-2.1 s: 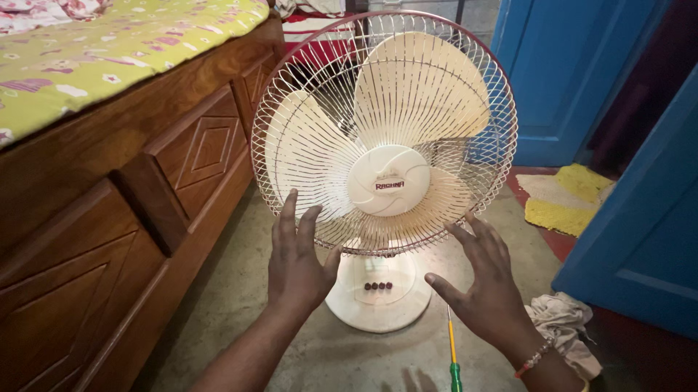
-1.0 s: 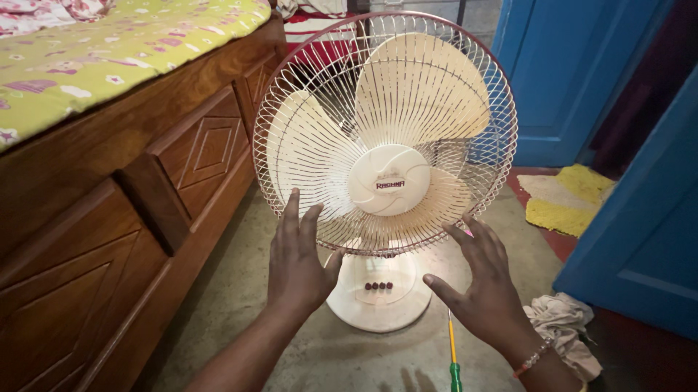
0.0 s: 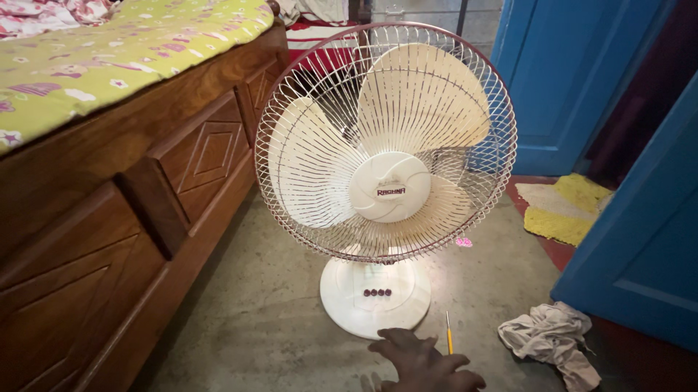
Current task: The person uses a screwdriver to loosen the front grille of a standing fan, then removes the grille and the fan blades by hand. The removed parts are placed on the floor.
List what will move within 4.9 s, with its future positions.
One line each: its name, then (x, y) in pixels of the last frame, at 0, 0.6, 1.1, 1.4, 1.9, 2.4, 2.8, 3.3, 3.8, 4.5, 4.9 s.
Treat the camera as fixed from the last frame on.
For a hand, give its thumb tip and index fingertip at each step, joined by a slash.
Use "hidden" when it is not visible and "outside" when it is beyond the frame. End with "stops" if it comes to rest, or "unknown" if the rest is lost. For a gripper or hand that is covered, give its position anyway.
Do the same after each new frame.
white table fan with wire grille: (390, 187) (390, 187) (393, 191) (392, 189) (392, 194) (392, 197) (392, 198) (397, 200) (387, 192) (390, 200) (391, 202)
green and yellow screwdriver: (450, 346) (450, 346) (443, 341) (461, 318) (460, 288) (455, 286) (458, 287) (517, 260) (498, 196) (505, 217) (465, 272)
left hand: (471, 391)/(468, 380) (377, 312)/(358, 265) (374, 321)/(358, 308) (370, 283)/(376, 288) (338, 268)/(377, 266) (338, 272)/(370, 269) (390, 272)/(394, 271) (312, 265)/(332, 268) (272, 220)/(298, 218) (277, 213)/(302, 212) (287, 241)/(313, 238)
right hand: (386, 364)/(389, 333) (436, 373)/(462, 378) (446, 368)/(461, 369) (466, 341)/(480, 350) (468, 318)/(464, 326) (457, 311)/(458, 327) (460, 315)/(463, 331) (507, 276)/(499, 287) (508, 211)/(496, 230) (516, 236)/(500, 244) (481, 304)/(474, 314)

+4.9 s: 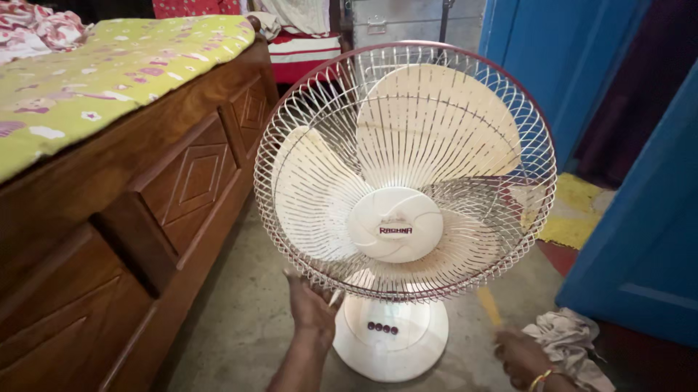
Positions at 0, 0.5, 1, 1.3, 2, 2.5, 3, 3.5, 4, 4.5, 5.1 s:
white table fan with wire grille: (394, 225) (386, 231) (377, 230) (380, 227) (385, 230) stops
green and yellow screwdriver: (494, 316) (474, 325) (470, 324) (463, 340) (389, 326) (394, 328) (381, 342) (384, 356) (461, 326) (422, 350) (427, 354)
left hand: (286, 275)/(313, 267) (385, 310)/(388, 297) (388, 312)/(391, 306) (383, 316)/(388, 309) (366, 290)/(384, 296) (361, 290)/(378, 295) (339, 311)/(356, 311) (349, 328)/(355, 327) (353, 337)/(355, 336) (406, 367)/(400, 355) (413, 367)/(408, 355)
right hand: (495, 327)/(487, 337) (488, 333)/(489, 331) (484, 330)/(483, 325) (475, 349)/(476, 351) (413, 349)/(401, 375) (415, 338)/(418, 371) (399, 356)/(401, 372) (402, 368)/(411, 380) (459, 329)/(455, 327) (449, 357)/(441, 338) (456, 362)/(448, 341)

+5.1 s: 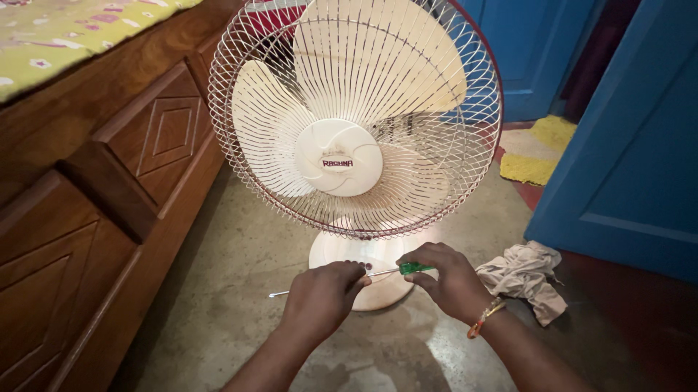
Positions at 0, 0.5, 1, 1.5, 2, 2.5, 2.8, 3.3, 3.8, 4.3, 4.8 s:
white table fan with wire grille: (339, 159) (339, 159) (339, 159) (339, 159) (334, 157) (330, 157) stops
green and yellow screwdriver: (382, 273) (384, 274) (389, 272) (424, 261) (430, 246) (427, 246) (426, 248) (426, 254) (428, 247) (425, 249) (426, 242)
left hand: (366, 283)/(364, 275) (376, 283)/(368, 283) (391, 279)/(378, 285) (355, 254)/(343, 244) (355, 244)/(360, 234) (354, 243)/(356, 238) stops
right hand: (409, 280)/(402, 262) (407, 280)/(403, 264) (407, 280)/(402, 261) (439, 265)/(438, 259) (442, 251)/(443, 245) (438, 250)/(443, 247) (438, 257)/(446, 250) (436, 250)/(448, 272) (434, 252)/(446, 253) (439, 248)/(453, 264) (435, 248)/(446, 243)

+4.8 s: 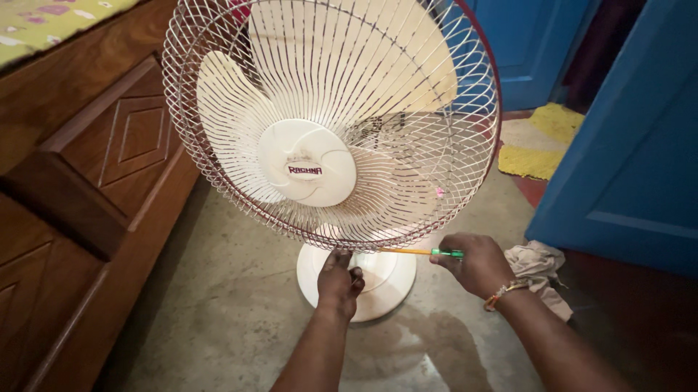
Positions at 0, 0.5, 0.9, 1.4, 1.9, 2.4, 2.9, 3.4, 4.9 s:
right hand: (430, 258)/(442, 252) (437, 259)/(449, 270) (435, 263)/(446, 259) (435, 261)/(445, 255) (433, 264)/(444, 259) (435, 256)/(447, 264) (438, 258)/(449, 272) (437, 253)/(445, 269) (439, 254)/(447, 257)

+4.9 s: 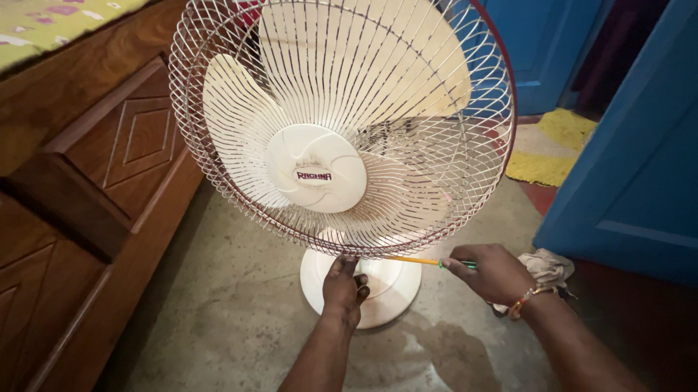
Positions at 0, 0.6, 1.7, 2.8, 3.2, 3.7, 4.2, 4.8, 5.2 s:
right hand: (445, 263)/(453, 265) (444, 264)/(451, 262) (446, 267)/(455, 270) (444, 273)/(455, 271) (442, 272)/(456, 268) (447, 273)/(458, 286) (450, 267)/(460, 281) (446, 267)/(459, 280) (445, 271)/(456, 270)

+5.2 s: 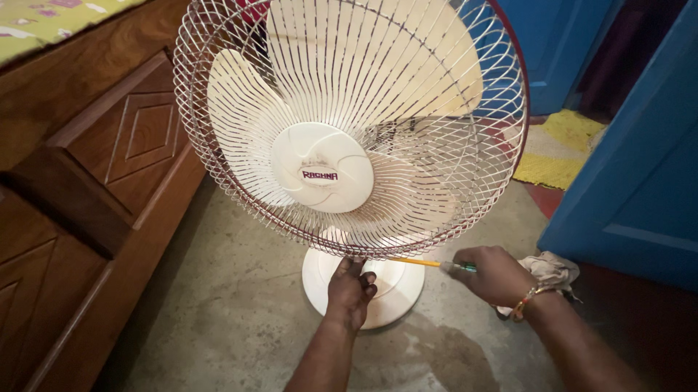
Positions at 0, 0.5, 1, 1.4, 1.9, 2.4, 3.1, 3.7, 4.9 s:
right hand: (448, 271)/(458, 271) (445, 275)/(456, 265) (447, 275)/(455, 267) (449, 268)/(458, 272) (448, 267)/(460, 286) (446, 269)/(455, 270) (449, 263)/(458, 273) (445, 272)/(453, 263) (447, 274)/(454, 265)

